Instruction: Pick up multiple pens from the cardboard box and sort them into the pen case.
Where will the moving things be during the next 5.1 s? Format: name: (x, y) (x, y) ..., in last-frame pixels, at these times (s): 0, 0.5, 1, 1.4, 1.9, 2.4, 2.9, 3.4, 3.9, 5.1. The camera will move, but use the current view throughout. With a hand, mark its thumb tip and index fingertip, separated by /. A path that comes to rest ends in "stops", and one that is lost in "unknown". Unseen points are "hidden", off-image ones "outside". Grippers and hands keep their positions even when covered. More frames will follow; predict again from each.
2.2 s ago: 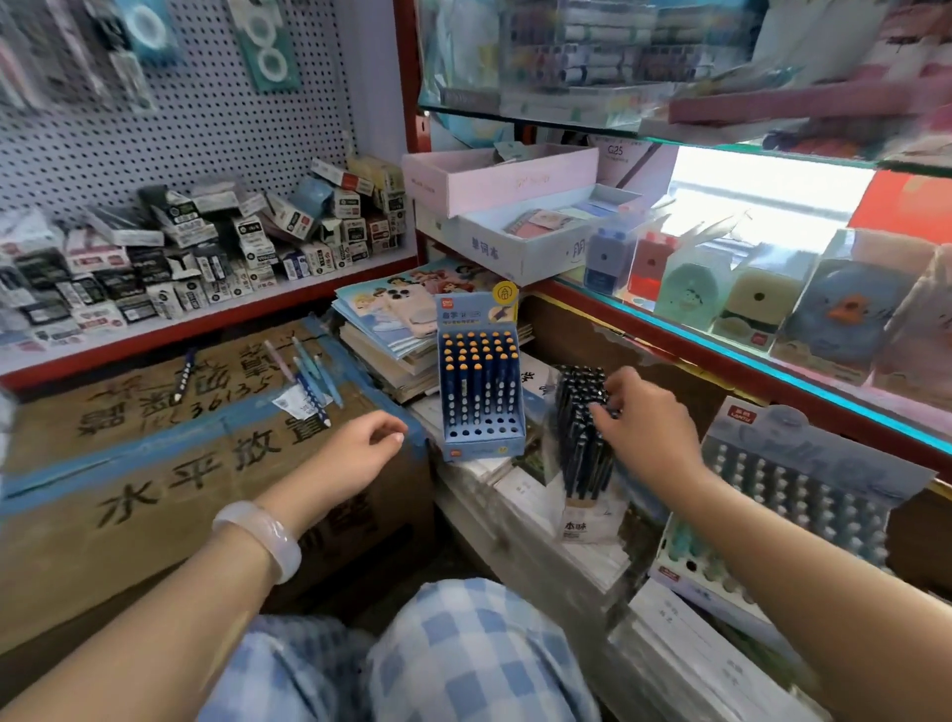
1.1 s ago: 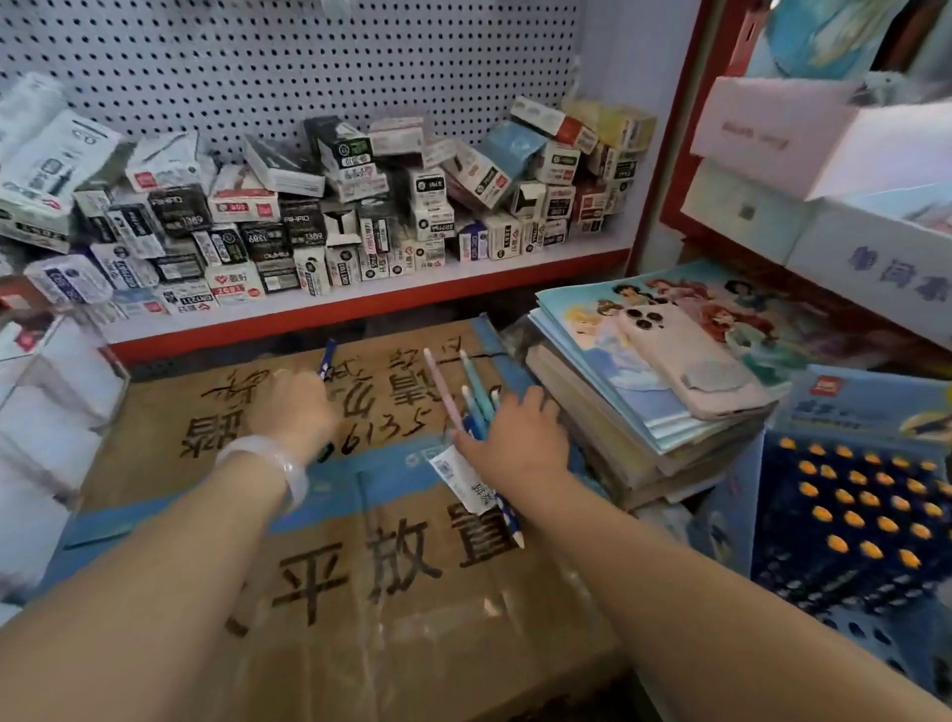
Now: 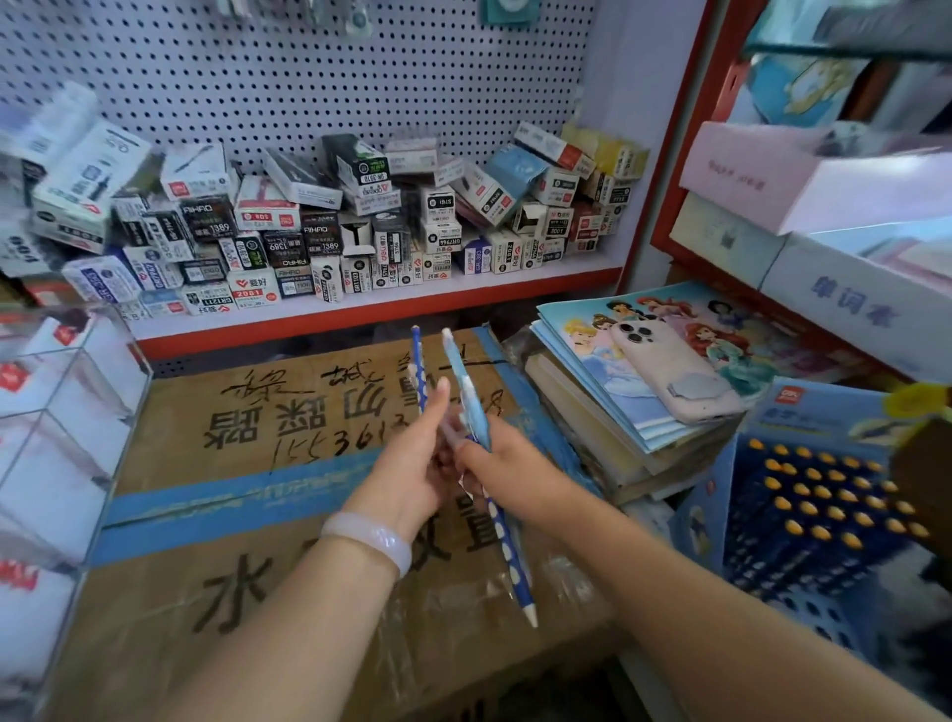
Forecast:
dark blue spotted pencil: (421, 380) (524, 519) outside hidden hidden hidden hidden hidden hidden hidden
dark blue spotted pencil: (507, 548) (604, 617) outside hidden hidden hidden hidden hidden hidden hidden
pink pen: (451, 435) (522, 535) (714, 585) outside outside hidden hidden hidden hidden outside
mint green pen: (460, 375) (602, 344) (873, 461) outside outside hidden hidden outside outside hidden
light blue pen: (474, 414) (578, 387) (804, 464) outside outside outside outside outside outside hidden
left hand: (458, 380)/(477, 414) (553, 535)/(582, 547) (945, 685)/outside outside outside unknown
right hand: (440, 426)/(437, 434) (568, 404)/(567, 406) (859, 512)/(813, 545) outside outside unknown

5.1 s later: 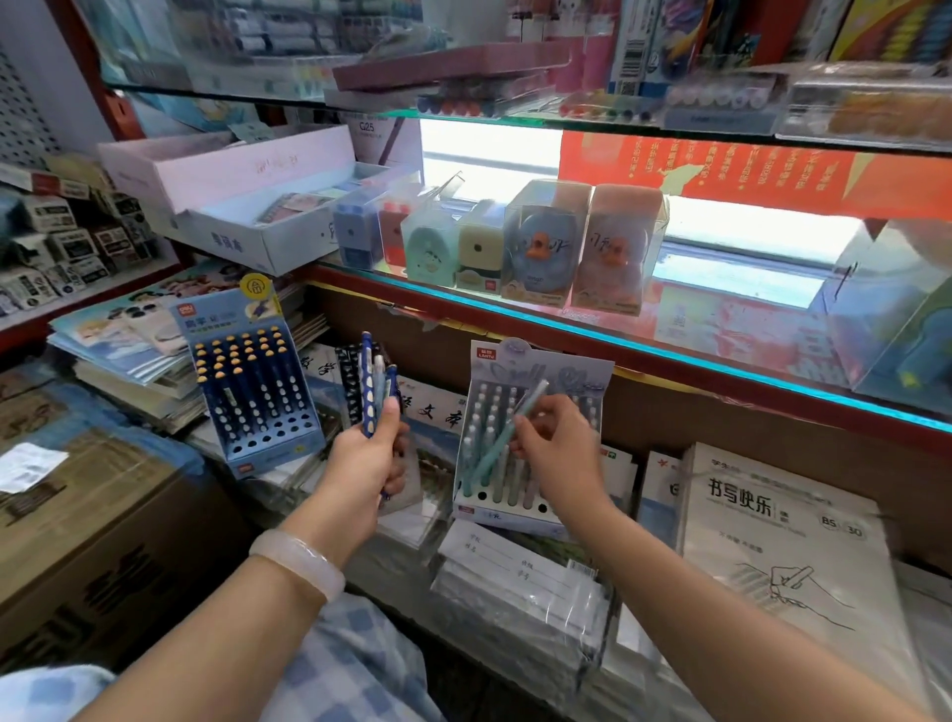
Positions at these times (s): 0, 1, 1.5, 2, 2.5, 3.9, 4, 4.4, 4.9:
dark blue spotted pencil: (391, 417) (380, 420) (380, 420) (417, 437) (419, 417) (274, 387) (272, 388) hidden hidden
dark blue spotted pencil: (366, 386) (355, 390) (355, 391) (388, 383) (372, 373) (139, 390) (136, 391) (172, 391) (249, 355)
pink pen: (378, 390) (367, 394) (366, 395) (400, 386) (385, 377) (167, 384) (152, 384) (186, 391) (146, 411)
mint green pen: (504, 438) (490, 459) (488, 469) stops
light blue pen: hidden hidden (379, 391) (413, 388) (399, 380) (174, 387) (174, 387) (212, 393) (172, 407)
left hand: (394, 397)/(406, 430) (382, 403)/(394, 431) (382, 405)/(393, 433) (416, 412)/(433, 432) (395, 403)/(405, 432) (160, 413)/(164, 404) (161, 415)/(165, 403) (188, 415)/(200, 403) (149, 433)/(161, 424)
right hand: (515, 415)/(521, 406) (489, 444)/(495, 433) (491, 459)/(493, 424) (491, 447)/(488, 420) (452, 373)/(439, 390) (263, 379)/(274, 382) (266, 383)/(281, 392) (183, 344)/(184, 350) (264, 294)/(262, 299)

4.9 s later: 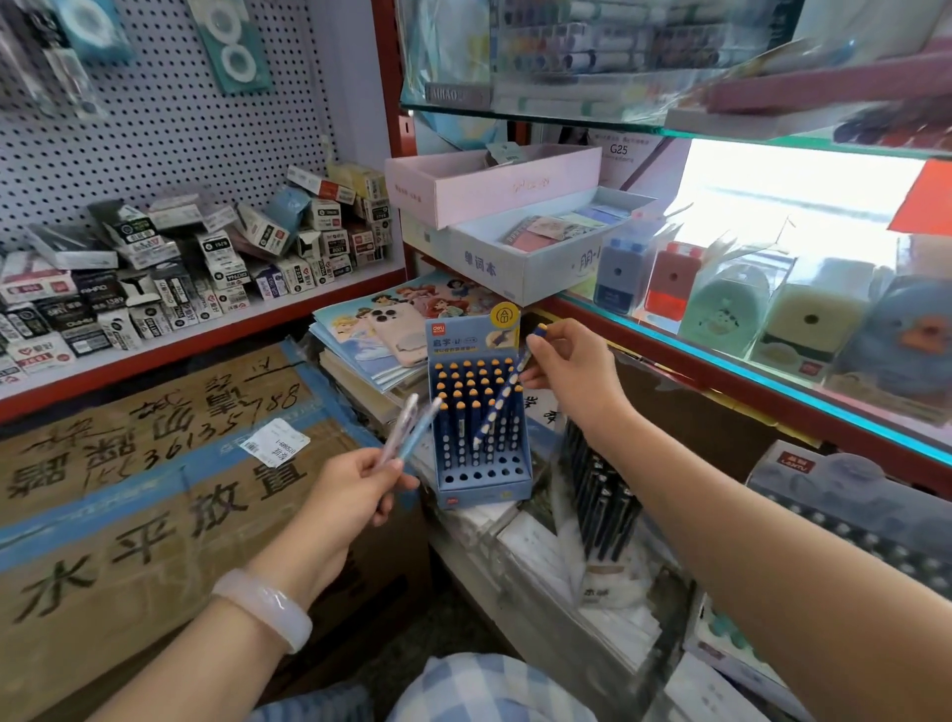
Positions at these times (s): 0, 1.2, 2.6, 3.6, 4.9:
dark blue spotted pencil: (503, 397) (506, 421) hidden hidden hidden
pink pen: (399, 435) (419, 415) (754, 544) (802, 593) (846, 661)
light blue pen: (418, 433) (440, 413) outside stops
left hand: (399, 459)/(408, 450) (427, 440)/(435, 431) (810, 572)/(820, 563) (851, 653)/(871, 647) (721, 635)/(718, 616)
right hand: (531, 334)/(529, 340) (500, 382)/(507, 388) outside outside (940, 655)/(919, 626)

